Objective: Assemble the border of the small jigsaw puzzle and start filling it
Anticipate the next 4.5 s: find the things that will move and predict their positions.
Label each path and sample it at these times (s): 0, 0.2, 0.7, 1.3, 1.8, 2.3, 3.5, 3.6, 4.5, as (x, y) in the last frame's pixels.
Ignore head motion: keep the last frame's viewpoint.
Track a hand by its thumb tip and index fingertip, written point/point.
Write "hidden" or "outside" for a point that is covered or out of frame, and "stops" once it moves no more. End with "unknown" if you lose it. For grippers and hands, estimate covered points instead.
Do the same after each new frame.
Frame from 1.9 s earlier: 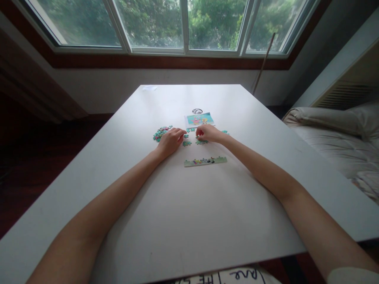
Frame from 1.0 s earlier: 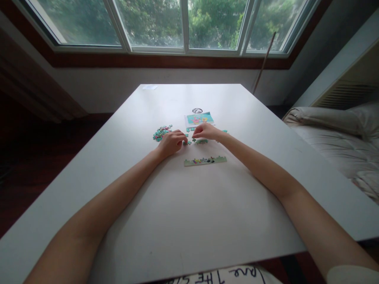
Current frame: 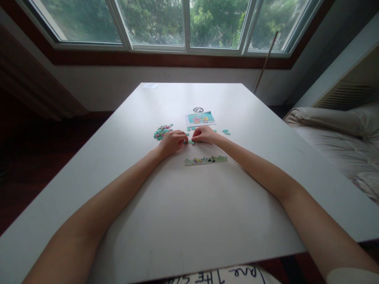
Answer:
right hand: (193, 139)/(193, 140) (193, 139)/(193, 139) (194, 144)/(192, 140) (194, 143)/(193, 141) (193, 140)/(194, 139) (193, 141)/(194, 139) (202, 145)/(201, 142) stops

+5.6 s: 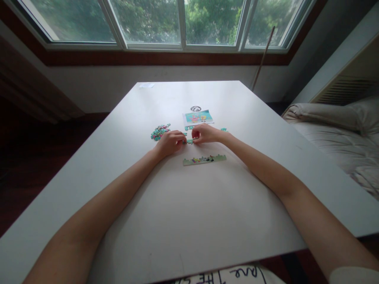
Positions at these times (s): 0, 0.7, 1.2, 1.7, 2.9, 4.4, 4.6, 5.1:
left hand: (180, 141)/(186, 144) (180, 141)/(186, 144) (180, 140)/(187, 143) (180, 140)/(186, 144) (179, 140)/(186, 144) (179, 140)/(192, 138) stops
right hand: (195, 142)/(195, 140) (195, 137)/(197, 137) (195, 139)/(197, 138) (196, 138)/(197, 138) (198, 137)/(197, 136) (197, 138)/(196, 137) (200, 139)/(197, 137) (204, 136)/(199, 136)

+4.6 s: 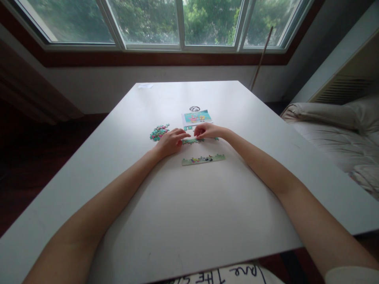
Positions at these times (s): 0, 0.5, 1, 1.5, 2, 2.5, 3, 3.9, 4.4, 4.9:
teal jigsaw piece: hidden hidden (200, 130) (200, 130) (200, 130) (202, 129) (203, 130) (205, 136) stops
right hand: (199, 139)/(196, 137) (203, 135)/(198, 136) (218, 116)/(213, 116) (222, 120)/(218, 121) (221, 122)/(218, 122) (206, 130)/(201, 129) (206, 135)/(202, 133) (208, 139)/(206, 136) (207, 141)/(205, 138) (206, 142)/(205, 139)

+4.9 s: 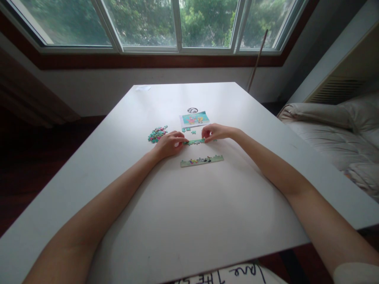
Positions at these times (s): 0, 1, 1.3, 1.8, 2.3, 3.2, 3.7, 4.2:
teal jigsaw piece: (204, 140) (204, 139) (204, 139) (204, 140) (204, 140) (213, 139) stops
left hand: (182, 143)/(188, 143) (182, 143)/(188, 143) (182, 143)/(189, 143) (182, 143)/(188, 143) (182, 143)/(188, 143) (181, 144)/(187, 143) (181, 144)/(188, 144) (178, 140)/(185, 135)
right hand: (206, 143)/(204, 140) (204, 140)/(205, 138) (204, 141)/(205, 139) (204, 143)/(204, 139) (204, 142)/(204, 139) (215, 141)/(215, 138) (215, 141)/(214, 138) (220, 130)/(220, 129)

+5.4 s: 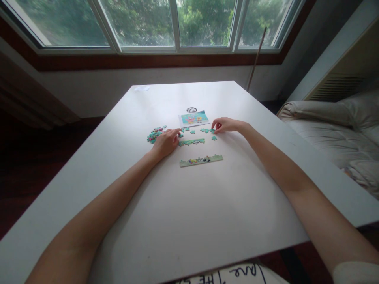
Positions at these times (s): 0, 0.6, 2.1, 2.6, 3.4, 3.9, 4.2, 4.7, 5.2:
teal jigsaw piece: (203, 130) (203, 130) (203, 130) (205, 126) (206, 129) (207, 138) stops
left hand: (176, 137)/(182, 131) (182, 139)/(185, 132) (184, 138)/(184, 131) (183, 138)/(184, 132) (183, 138)/(187, 137) (186, 145)/(189, 145) stops
right hand: (214, 134)/(213, 130) (214, 131)/(214, 130) (205, 131)/(203, 129) (205, 126)/(205, 124) (206, 131)/(207, 128) (206, 139)/(207, 136) stops

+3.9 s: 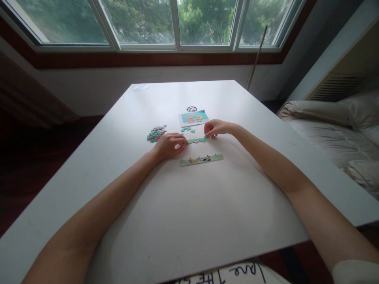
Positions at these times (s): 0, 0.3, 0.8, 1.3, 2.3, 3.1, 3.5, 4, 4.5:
right hand: (205, 139)/(207, 135) (206, 139)/(207, 136) (207, 138)/(207, 137) (207, 138)/(208, 137) (208, 139)/(207, 139) (209, 139)/(207, 137) (214, 139)/(214, 136) (216, 140)/(215, 138) (213, 123)/(215, 126)

